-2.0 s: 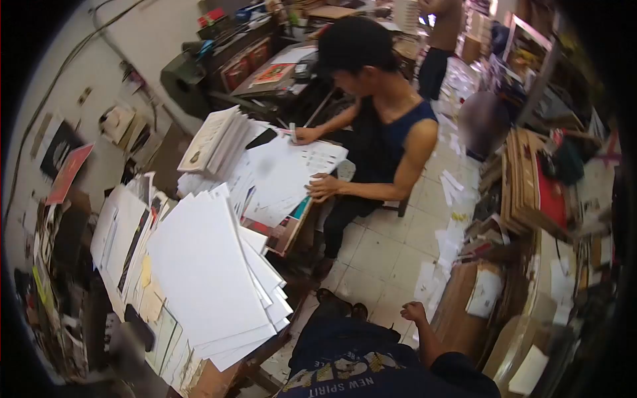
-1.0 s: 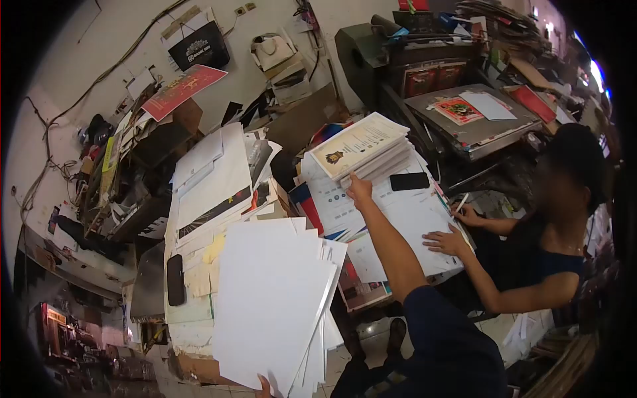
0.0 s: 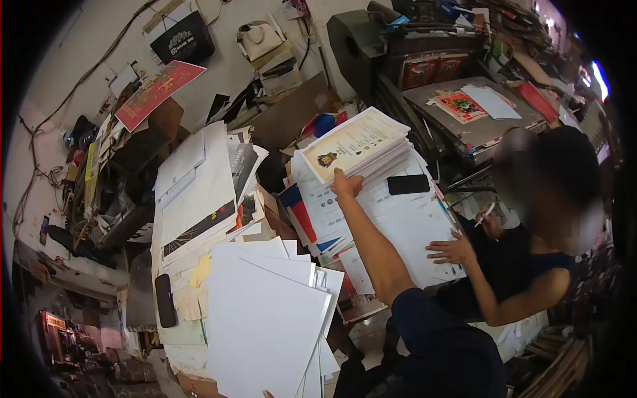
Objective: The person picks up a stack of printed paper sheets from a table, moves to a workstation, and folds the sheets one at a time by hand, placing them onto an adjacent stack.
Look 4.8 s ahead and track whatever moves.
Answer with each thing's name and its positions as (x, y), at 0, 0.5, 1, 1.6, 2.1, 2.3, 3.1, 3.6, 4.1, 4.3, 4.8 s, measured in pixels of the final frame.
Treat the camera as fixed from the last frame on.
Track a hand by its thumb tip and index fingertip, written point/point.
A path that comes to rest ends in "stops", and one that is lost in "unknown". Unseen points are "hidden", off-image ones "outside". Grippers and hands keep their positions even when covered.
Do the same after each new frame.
stack of printed sheets: (355, 147) (361, 162) (366, 179) (440, 333) (444, 392) outside outside outside outside outside (143, 369)

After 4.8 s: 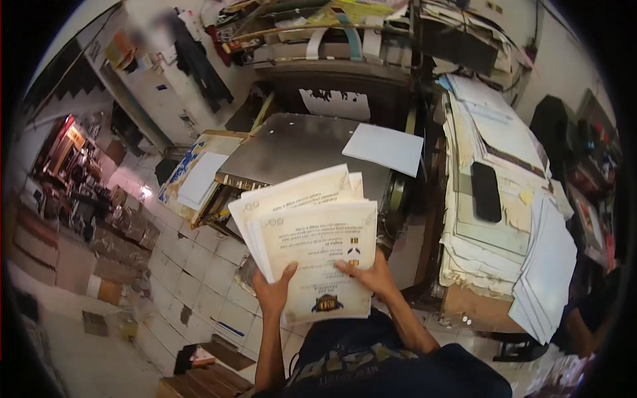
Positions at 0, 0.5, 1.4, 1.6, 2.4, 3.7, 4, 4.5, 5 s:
stack of printed sheets: (314, 249) (330, 137) (333, 139) (332, 143) (333, 120) (284, 153) (282, 153) stops
left hand: (292, 260)/(281, 256) (309, 152)/(299, 142) (302, 140)/(307, 140) (309, 162)/(310, 161) (323, 153)/(317, 150) (268, 151)/(274, 154) (265, 148)/(269, 146) (269, 165)/(262, 150) (261, 163)/(260, 154)
right hand: (339, 262)/(348, 247) (346, 164)/(361, 148) (353, 151)/(371, 143) (354, 146)/(380, 132) (345, 142)/(359, 137) (278, 186)/(280, 170) (270, 189)/(279, 174) (323, 166)/(339, 165) (323, 171)/(331, 172)

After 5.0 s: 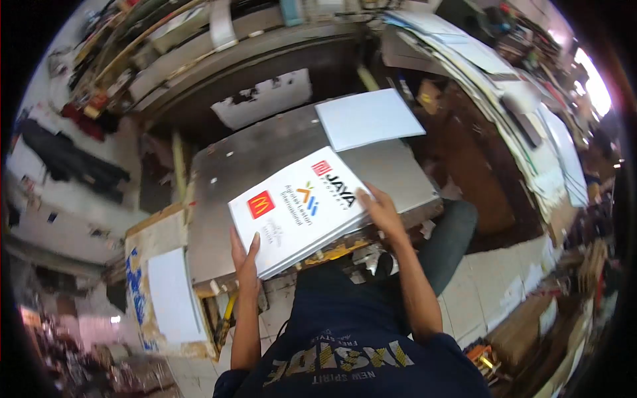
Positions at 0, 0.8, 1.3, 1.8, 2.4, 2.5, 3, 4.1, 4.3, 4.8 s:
stack of printed sheets: (302, 211) (255, 192) stops
blank white sheet: hidden (365, 116) (364, 119) (301, 201) (293, 220) (291, 217) (299, 214) (287, 224) (292, 215) (322, 155)
thin white tape backing strip: hidden hidden hidden hidden hidden hidden hidden (407, 161) (455, 206) hidden
left hand: (253, 235)/(235, 222) (217, 246)/(226, 224) (232, 245)/(223, 235) (243, 199)/(250, 202) (276, 219)/(272, 213) (277, 218)/(273, 213) (277, 218)/(271, 208) (206, 229)/(201, 224) (210, 229)/(208, 225) (243, 240)/(239, 230)
right hand: (358, 190)/(358, 184) (360, 147)/(352, 111) (385, 126)/(374, 113) (338, 250)/(308, 228) (295, 205)/(263, 189) (301, 207)/(268, 191) (313, 184)/(302, 175) (428, 182)/(431, 175) (472, 216)/(481, 177) (387, 137)/(384, 130)

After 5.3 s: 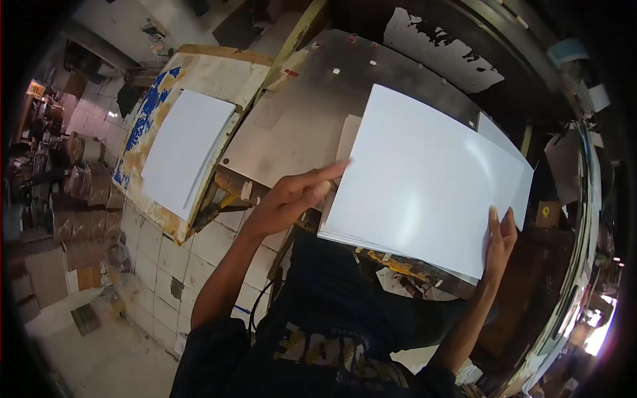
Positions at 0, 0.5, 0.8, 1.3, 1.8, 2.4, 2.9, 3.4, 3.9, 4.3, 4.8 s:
blank white sheet: (423, 179) (405, 181) (404, 181) (419, 192) (433, 199) (437, 202) (448, 203) (429, 195) (425, 191) (402, 187) (317, 121)
left hand: (335, 205)/(345, 168) (329, 226)/(340, 185) (328, 229)/(339, 186) (326, 224)/(337, 187) (321, 224)/(334, 185) (328, 223)/(343, 179) (356, 182)/(352, 146) (357, 177)/(349, 141) (343, 185)/(329, 155) (322, 178)/(313, 172) (233, 141)/(233, 123)
right hand: (494, 210)/(498, 197) (475, 195)/(475, 184) (474, 195)/(475, 185) (471, 239)/(476, 221) (466, 257)/(476, 235) (464, 257)/(481, 239) (377, 192)/(410, 153) unknown

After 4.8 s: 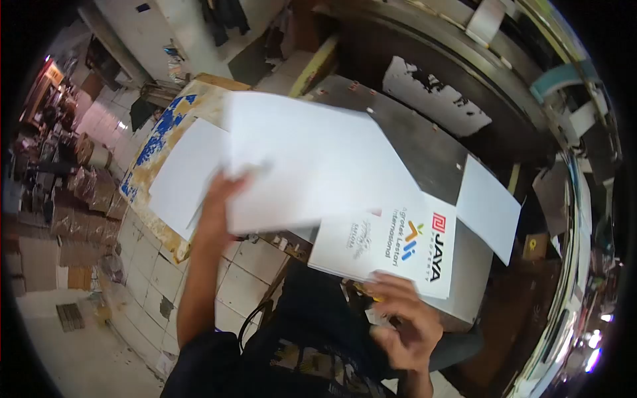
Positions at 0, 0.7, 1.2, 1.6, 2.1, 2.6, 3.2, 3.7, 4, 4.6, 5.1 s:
blank white sheet: (314, 164) (188, 169) (194, 172) stops
blank white sheet: hidden (504, 212) (501, 226) (471, 262) (483, 312) (464, 306) (463, 302) (412, 262) (368, 252) (427, 190) (396, 222)
thin white tape backing strip: hidden hidden hidden hidden hidden hidden hidden (488, 260) (512, 344) hidden hidden
left hand: (244, 174)/(244, 158) (171, 199)/(175, 202) (270, 159)/(261, 135) (410, 183)/(413, 188) (416, 232)/(414, 220) (433, 252)/(432, 246) (436, 269)/(444, 261) (364, 186)/(360, 180) (302, 182)/(319, 167) (355, 206)/(354, 189) (323, 254)/(337, 213)
right hand: (372, 327)/(373, 304) (472, 225)/(487, 202) (491, 252)/(495, 235) (441, 311)/(460, 284) (473, 270)/(479, 261) (469, 273)/(472, 263) (448, 293)/(464, 260) (523, 286)/(519, 274) (501, 354)/(503, 353) (477, 263)/(488, 247) (450, 248)/(452, 241)

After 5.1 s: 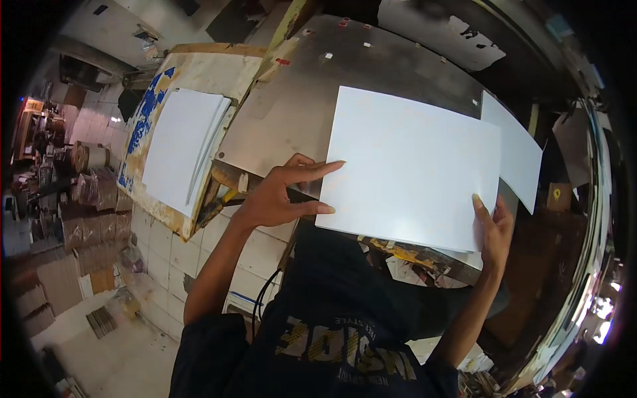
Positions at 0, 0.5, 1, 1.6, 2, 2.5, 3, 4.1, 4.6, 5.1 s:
blank white sheet: (413, 167) (406, 169) (405, 171) (420, 182) (428, 182) (420, 171) (426, 171) (245, 95) (182, 140) (182, 140)
left hand: (329, 212)/(341, 162) (330, 219)/(339, 159) (329, 219)/(339, 161) (328, 216)/(340, 162) (332, 213)/(343, 158) (333, 195)/(324, 205) (333, 194)/(322, 209) (161, 145)/(160, 138) (158, 179)/(159, 187) (165, 178)/(168, 182)
right hand: (477, 196)/(478, 187) (473, 196)/(474, 187) (472, 196)/(472, 189) (470, 235)/(480, 218) (471, 232)/(486, 220) (473, 229)/(475, 236) (407, 215)/(433, 206) (444, 224)/(455, 216) (489, 221)/(493, 216) (497, 177)/(503, 170)

